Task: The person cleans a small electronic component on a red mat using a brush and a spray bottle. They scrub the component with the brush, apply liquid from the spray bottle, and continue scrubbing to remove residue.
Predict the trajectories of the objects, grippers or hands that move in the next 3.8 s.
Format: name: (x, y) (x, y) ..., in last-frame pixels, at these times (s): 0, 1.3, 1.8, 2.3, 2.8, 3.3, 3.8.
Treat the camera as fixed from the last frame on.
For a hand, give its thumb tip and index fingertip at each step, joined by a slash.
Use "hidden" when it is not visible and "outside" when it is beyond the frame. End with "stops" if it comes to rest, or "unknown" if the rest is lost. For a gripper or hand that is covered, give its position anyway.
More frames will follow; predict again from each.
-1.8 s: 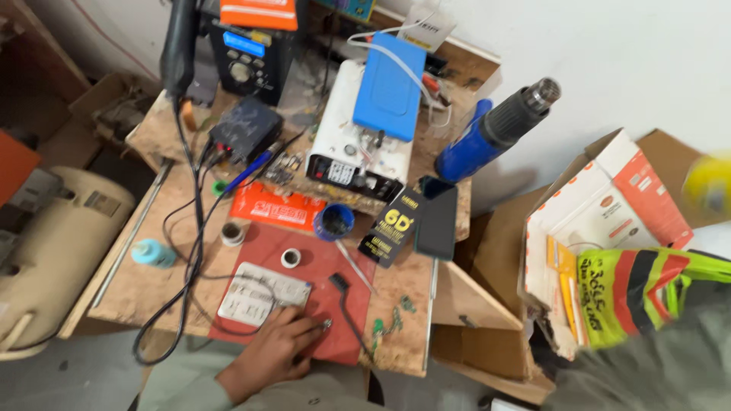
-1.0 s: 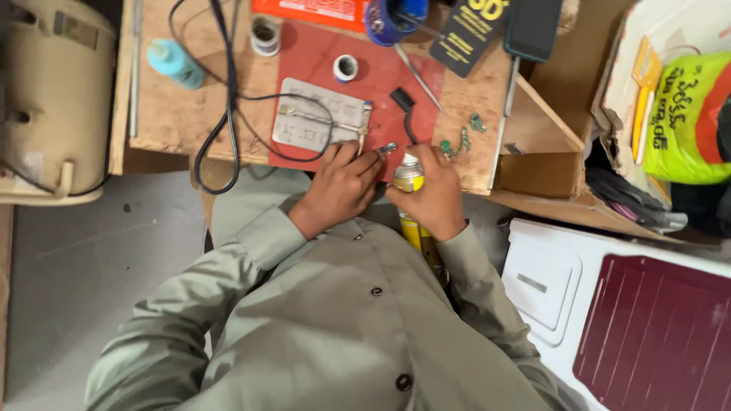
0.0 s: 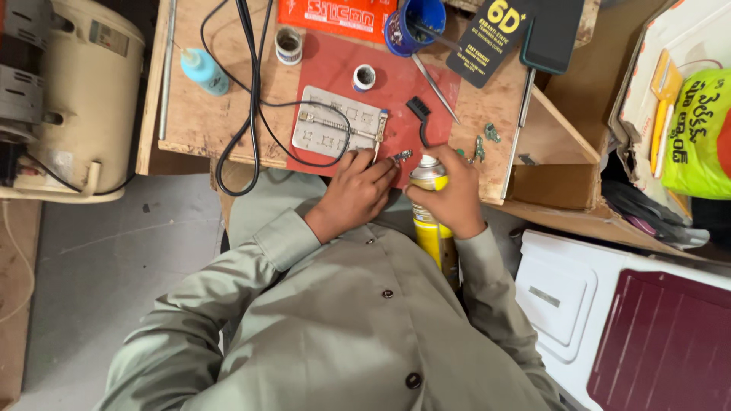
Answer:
yellow spray can: (433, 219) (430, 172) (694, 32) outside (468, 15) (419, 116) (416, 131)
left hand: (386, 192)/(395, 167) (392, 202)/(399, 176) (380, 196)/(390, 175) (384, 201)/(393, 182) (387, 197)/(394, 180) (379, 204)/(391, 187) (380, 205)/(388, 186)
right hand: (410, 185)/(427, 154) (460, 109)/outside (684, 11)/outside outside outside (409, 43)/(444, 18) (417, 34)/(446, 46)

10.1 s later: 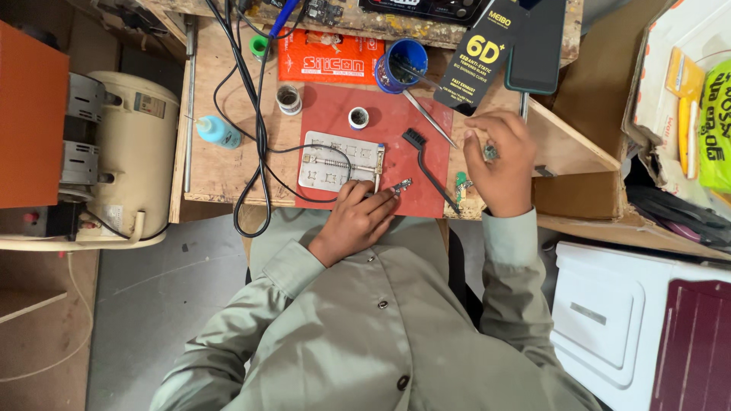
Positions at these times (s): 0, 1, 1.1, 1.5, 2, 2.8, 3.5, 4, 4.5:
blue soldering iron: (283, 16) (283, 16) (283, 16) (283, 16) (283, 16) (279, 28) (283, 45) stops
right hand: (472, 133)/(471, 122) (369, 83)/(368, 59) (347, 61)/(342, 21) (330, 42)/outside (327, 31)/(334, 7) (275, 35)/(263, 55) (279, 60)/(265, 79) (277, 57)/(274, 80) (278, 54)/(284, 82)

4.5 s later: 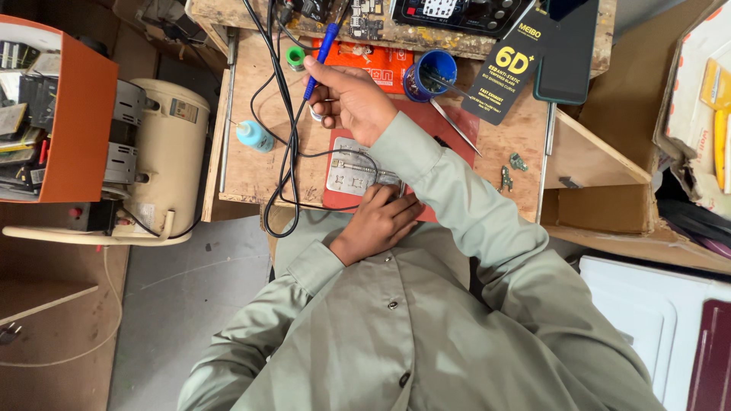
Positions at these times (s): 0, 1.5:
blue soldering iron: (323, 51) (332, 20)
right hand: (313, 62)/(315, 89) (330, 25)/(322, 54)

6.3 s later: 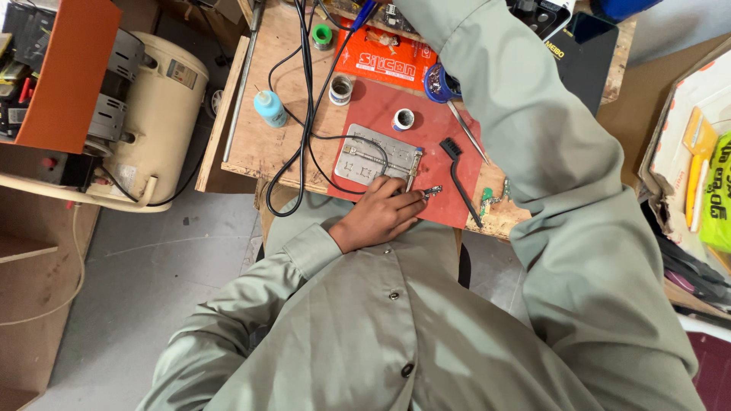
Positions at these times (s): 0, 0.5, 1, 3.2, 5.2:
small electronic component board: (432, 192) (433, 192) (426, 188) (440, 192) (447, 189)

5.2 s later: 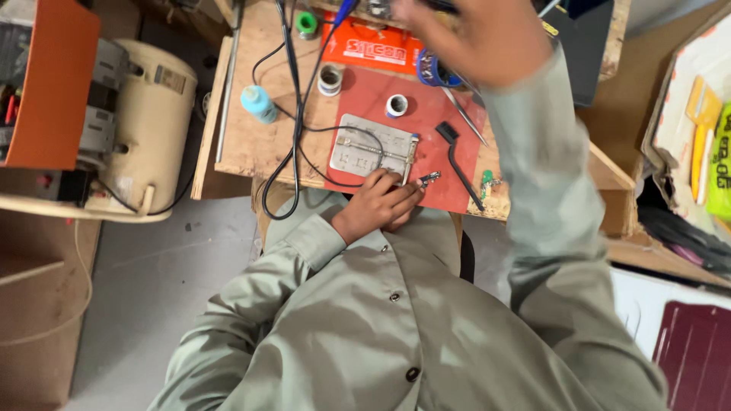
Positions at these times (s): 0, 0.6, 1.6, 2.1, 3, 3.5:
black cleaning brush: (455, 162) (449, 160) (426, 193) (416, 188) (419, 174) (417, 190)
small electronic component board: (429, 178) (426, 182) (417, 192) (413, 189) stops
left hand: (406, 206)/(420, 190) (404, 211)/(420, 192) (396, 219)/(416, 197) stops
right hand: (415, 25)/(397, 1) (451, 173)/(460, 170) (432, 211)/(429, 183) (423, 205)/(427, 175) (425, 189)/(425, 163) (424, 204)/(426, 175)

